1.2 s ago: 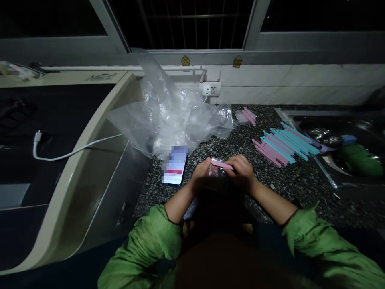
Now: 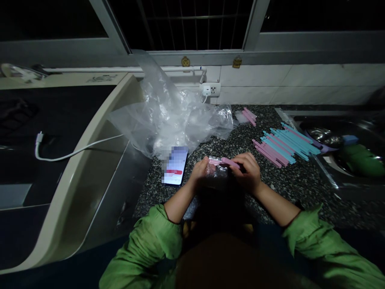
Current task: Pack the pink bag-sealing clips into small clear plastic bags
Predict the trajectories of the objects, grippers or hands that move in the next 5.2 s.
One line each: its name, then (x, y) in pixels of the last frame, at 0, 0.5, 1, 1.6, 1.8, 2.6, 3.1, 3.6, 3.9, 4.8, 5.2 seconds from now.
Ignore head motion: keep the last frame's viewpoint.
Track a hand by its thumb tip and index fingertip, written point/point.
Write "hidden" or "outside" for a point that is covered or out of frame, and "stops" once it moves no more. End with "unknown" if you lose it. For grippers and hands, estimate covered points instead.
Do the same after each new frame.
pink bag-sealing clip: (225, 162) (224, 161) (228, 161) (232, 160) (233, 160) (235, 158) (235, 159) (234, 162) (235, 163) (235, 163) (238, 162)
small clear plastic bag: (217, 173) (216, 172) (213, 170) (212, 170) (211, 171) (210, 169) (211, 169) (212, 168) (213, 168) (214, 167) (216, 169)
left hand: (209, 155)/(213, 168) (206, 154)/(212, 166) (203, 151)/(208, 161) (200, 152)/(207, 160) (200, 151)/(206, 159) (198, 149)/(204, 159) (200, 150)/(204, 160) (201, 152)/(205, 162) (202, 153)/(207, 164) (214, 162)/(211, 161) (215, 163)/(215, 164)
right hand: (230, 164)/(230, 163) (236, 162)/(235, 160) (241, 160)/(241, 160) (246, 160)/(245, 157) (247, 160)/(246, 156) (250, 159)/(249, 157) (248, 161)/(248, 158) (241, 164)/(244, 160) (232, 164)/(234, 160) (232, 164)/(234, 164) (235, 162)/(237, 163)

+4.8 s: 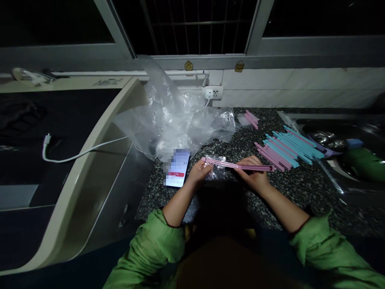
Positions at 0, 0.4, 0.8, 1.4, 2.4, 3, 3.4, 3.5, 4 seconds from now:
pink bag-sealing clip: (237, 166) (240, 165) (245, 161) (237, 165) (234, 168) (232, 170) (231, 169) (230, 167) (229, 166)
left hand: (216, 164)/(213, 164) (218, 166)/(217, 167) (219, 166)/(219, 167) (213, 164)/(210, 167) (218, 165)/(216, 171) (217, 165)/(217, 170) (216, 163)/(217, 168) (216, 162)/(216, 166) (215, 162)/(214, 166)
right hand: (235, 167)/(236, 167) (237, 165)/(239, 166) (241, 161)/(244, 161) (234, 166)/(236, 167) (231, 168)/(233, 170) (230, 170)/(232, 172) (230, 171)/(231, 170) (232, 170)/(233, 168) (240, 167)/(239, 164)

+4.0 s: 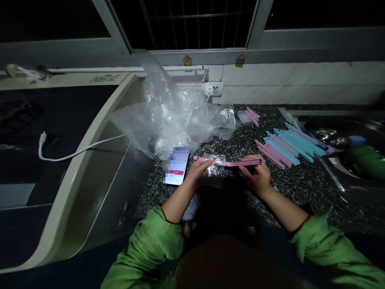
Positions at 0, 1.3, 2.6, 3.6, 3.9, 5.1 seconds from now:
pink bag-sealing clip: (229, 164) (224, 167) (220, 167) (221, 166) stops
small clear plastic bag: (213, 172) (217, 173) (216, 176) (217, 177) (218, 177) (220, 176)
left hand: (214, 160)/(214, 164) (219, 165)/(217, 169) (221, 169)/(220, 173) (221, 169)/(218, 175) (222, 174)/(219, 172) (222, 169)/(219, 171)
right hand: (240, 165)/(239, 162) (233, 168)/(234, 167) (229, 171)/(228, 169) stops

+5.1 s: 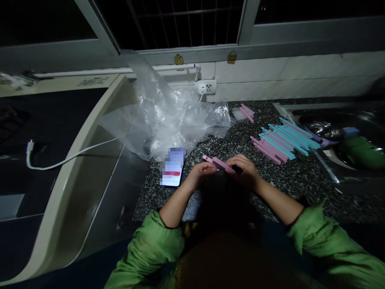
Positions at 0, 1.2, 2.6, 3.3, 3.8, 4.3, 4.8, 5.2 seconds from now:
left hand: (218, 168)/(216, 170) (227, 190)/(226, 175) (225, 180)/(218, 167) (223, 174)/(214, 164) (221, 173)/(214, 164) (218, 171)/(215, 163) (219, 172)/(216, 162) (217, 163)/(214, 157)

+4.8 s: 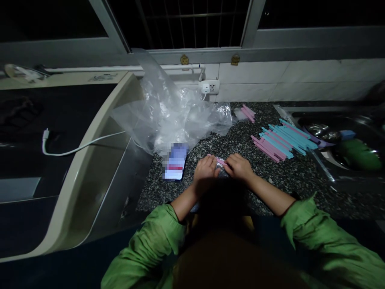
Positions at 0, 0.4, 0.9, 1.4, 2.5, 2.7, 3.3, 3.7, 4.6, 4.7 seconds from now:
pink bag-sealing clip: (220, 161) (220, 161) (215, 162) (215, 160) (222, 154) (219, 157) (216, 152) (215, 154) (255, 125) (257, 121)
small clear plastic bag: (220, 170) (220, 170) (215, 171) (215, 169) (221, 165) (219, 167) (217, 164) (217, 164) (249, 131) (251, 127)
left hand: (219, 168)/(217, 159) (218, 159)/(215, 154) (211, 156)/(207, 162) (211, 154)/(208, 161) (219, 161)/(216, 164) (217, 157)/(214, 157) (212, 152)/(209, 154) (215, 153)/(213, 155) (248, 132)/(245, 121) (250, 130)/(248, 121)
right hand: (223, 164)/(225, 165) (223, 164)/(225, 164) (220, 164)/(220, 163) (219, 163)/(220, 158) (228, 156)/(229, 157) (225, 160)/(225, 160) (224, 161)/(225, 159) (227, 157)/(227, 155) (260, 131)/(263, 133) (261, 127)/(263, 129)

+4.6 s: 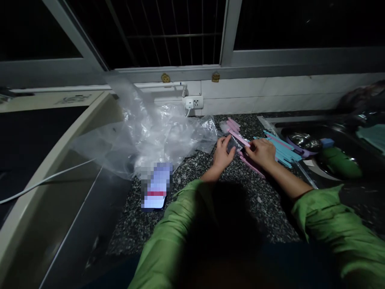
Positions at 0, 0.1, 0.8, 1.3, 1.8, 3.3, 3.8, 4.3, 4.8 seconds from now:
pink bag-sealing clip: (239, 139) (241, 135) (236, 125) (231, 121) (235, 126) stops
small clear plastic bag: (235, 145) (236, 141) (227, 127) stops
larger clear plastic bag: hidden hidden hidden hidden (191, 137) (223, 197) (236, 195) (230, 198) (229, 184)
left hand: (233, 147)/(230, 136) (235, 144)/(233, 135) (234, 138)/(234, 132) (229, 146)/(230, 139) (202, 168)/(203, 166) (211, 236)/(212, 227) (221, 177)/(216, 176) (215, 169)/(216, 172) (193, 183)/(189, 184)
right hand: (246, 145)/(248, 147) (246, 141)/(248, 142) (239, 128)/(243, 129) (229, 124)/(229, 124) (179, 146)/(181, 138) (254, 195)/(253, 193) (263, 186)/(260, 186) (263, 175)/(258, 174) (270, 169)/(259, 167)

